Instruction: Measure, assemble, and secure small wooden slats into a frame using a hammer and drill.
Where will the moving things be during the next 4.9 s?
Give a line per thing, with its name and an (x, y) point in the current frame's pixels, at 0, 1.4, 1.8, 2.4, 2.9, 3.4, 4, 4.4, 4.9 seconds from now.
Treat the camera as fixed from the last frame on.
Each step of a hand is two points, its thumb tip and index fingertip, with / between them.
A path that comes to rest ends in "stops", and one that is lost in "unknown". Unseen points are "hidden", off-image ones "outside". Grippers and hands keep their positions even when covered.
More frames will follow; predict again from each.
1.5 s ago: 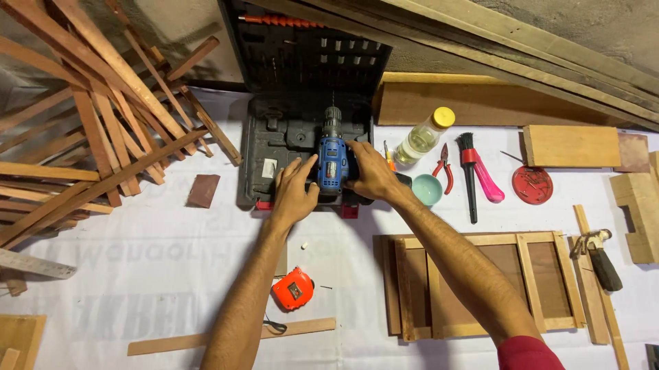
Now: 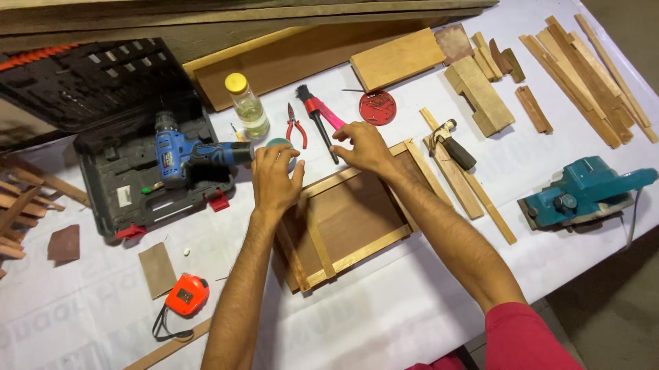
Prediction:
black and red brush: (318, 123) (431, 145) (413, 150) (418, 135) (423, 143) (429, 168) (309, 218) (252, 210) (256, 193)
left hand: (302, 163)/(297, 155) (402, 172)/(391, 147) (389, 208)/(377, 193) (376, 205)/(376, 207) (374, 203)/(378, 201) (391, 200)/(366, 185) (300, 255)/(285, 240) (232, 232)/(225, 217) (235, 207)/(235, 192)
right hand: (333, 149)/(335, 137) (413, 137)/(399, 137) (395, 153)/(391, 158) (402, 134)/(396, 139) (408, 142)/(402, 139) (410, 167)/(411, 170) (309, 213)/(304, 214) (284, 189)/(286, 183) (290, 182)/(292, 176)

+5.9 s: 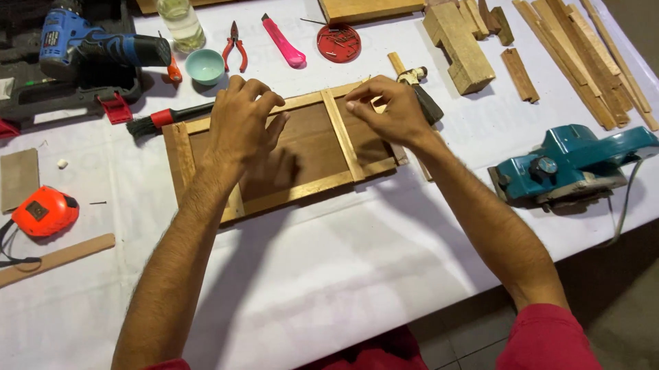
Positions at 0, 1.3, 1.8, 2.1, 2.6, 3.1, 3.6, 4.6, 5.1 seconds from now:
small nail: hidden hidden hidden hidden hidden (350, 67) (352, 52) (406, 85) (403, 76)
left hand: (286, 116)/(279, 107) (325, 66)/(323, 54) (325, 72)/(323, 68) (326, 69)/(324, 67) (321, 73)/(322, 67) (321, 69)/(320, 66) (345, 54)/(343, 50) (398, 88)/(400, 83) (401, 76)/(404, 78)
right hand: (349, 108)/(349, 104) (351, 55)/(352, 53) (346, 68)/(347, 66) (352, 70)/(354, 72) (354, 67)/(356, 69) (353, 65)/(355, 67) (358, 52)/(357, 57) (420, 82)/(423, 92) (408, 108)/(423, 96)

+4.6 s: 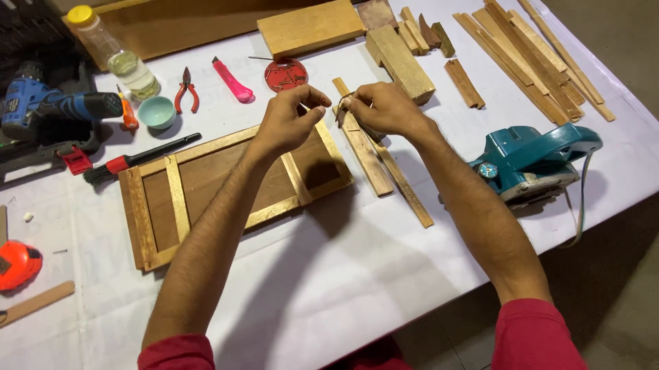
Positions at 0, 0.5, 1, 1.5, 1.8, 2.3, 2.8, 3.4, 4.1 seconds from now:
claw hammer with black grip: (360, 115) (362, 116) (375, 99) (325, 104) (304, 104) (298, 100) (298, 104) (274, 116) (277, 115)
small nail: (336, 106) (343, 95) (324, 94) (262, 113) (262, 124) (263, 124) stops
left hand: (322, 110)/(325, 105) (340, 98)/(344, 99) (320, 95)/(323, 94) (262, 114)/(261, 111) (259, 122)/(260, 122) (261, 125)/(260, 124) (266, 130)/(263, 131) stops
right hand: (346, 102)/(355, 110) (355, 126)/(370, 113) (367, 109)/(378, 101) (315, 108)/(330, 118) (296, 109)/(310, 122) (292, 103)/(305, 115) (292, 108)/(304, 117) (272, 124)/(275, 111) (274, 123)/(279, 114)

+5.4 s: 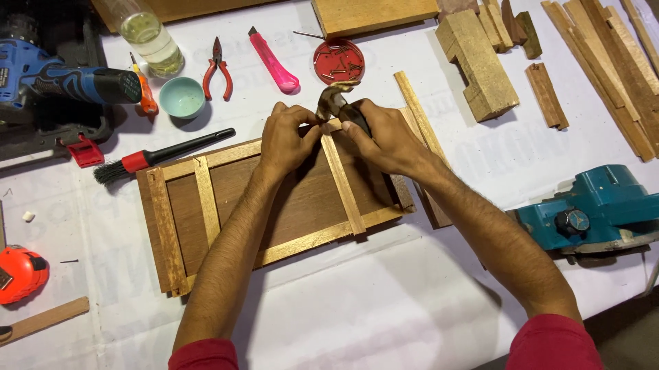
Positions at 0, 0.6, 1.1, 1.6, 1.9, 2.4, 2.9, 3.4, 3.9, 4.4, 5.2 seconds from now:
claw hammer with black grip: (349, 114) (348, 112) (417, 115) (491, 144) (489, 159) (491, 164) (472, 168) stops
small nail: (321, 124) (322, 122) (307, 120) stops
grey-beige sandpaper piece: outside outside outside outside outside outside outside outside outside outside (63, 172)
left hand: (320, 128)/(315, 124) (318, 126)/(315, 123) (326, 124)/(324, 109) (482, 150)/(483, 125) (461, 167)/(459, 143) (453, 172)/(455, 147) (347, 206)/(333, 187) (80, 293)/(52, 285) outside outside (28, 201)/(34, 191)
right hand: (346, 124)/(350, 111) (348, 120)/(352, 103) (415, 128)/(421, 122) (493, 159)/(507, 144) (494, 172)/(502, 163) (486, 171)/(501, 147) (392, 188)/(396, 158) (136, 257)/(118, 227) outside outside (80, 177)/(83, 156)

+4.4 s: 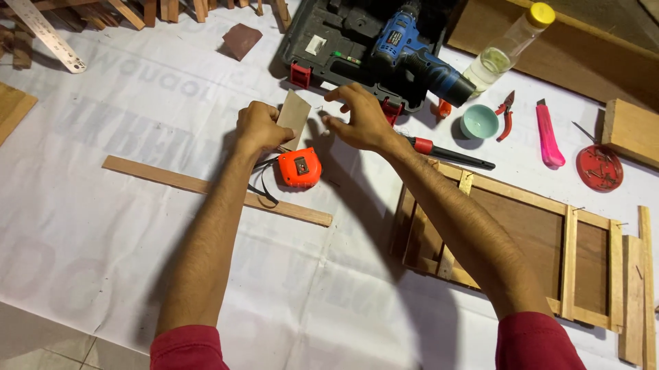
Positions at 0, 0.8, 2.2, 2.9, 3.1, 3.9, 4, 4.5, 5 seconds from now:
grey-beige sandpaper piece: (293, 119) (517, 162) outside (560, 259) (552, 253) (551, 227) (547, 228) (538, 274) (541, 244)
left hand: (294, 135)/(282, 129) (554, 187)/(522, 174) outside (565, 274)/(577, 261) (541, 275)/(559, 261) (542, 236)/(558, 229) (539, 236)/(554, 230) (531, 303)/(542, 278) (533, 256)/(546, 247)
right hand: (324, 119)/(326, 99) (578, 188)/(551, 168) outside (580, 281)/(577, 267) (583, 289)/(583, 269) (581, 260)/(571, 233) (580, 268)/(568, 236) (567, 315)/(565, 286) (572, 277)/(567, 250)

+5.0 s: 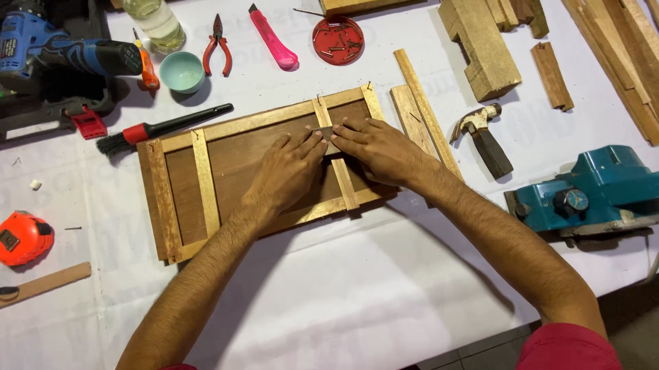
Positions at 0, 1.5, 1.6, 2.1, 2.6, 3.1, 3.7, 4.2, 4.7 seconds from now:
grey-beige sandpaper piece: (328, 140) (332, 141) (329, 126) (331, 127) (350, 170) (241, 185) (75, 185) (101, 180) (104, 173)
orange tape measure: (24, 238) (24, 238) (24, 238) (24, 238) (24, 238) (24, 238) (24, 238) (24, 238) (39, 219)
left hand: (315, 158)/(322, 142) (322, 160)/(325, 148) (317, 145)/(321, 133) (322, 145)/(320, 138) (325, 179)/(327, 175) (181, 194)/(202, 198) (33, 203)/(22, 201) (86, 205)/(84, 198) (76, 235)/(27, 209)
right hand: (354, 155)/(333, 136) (356, 155)/(338, 141) (350, 140)/(334, 126) (352, 142)/(338, 127) (376, 176)/(360, 163) (256, 168)/(239, 162) (85, 171)/(80, 166) (127, 189)/(124, 183) (130, 190)/(122, 176)

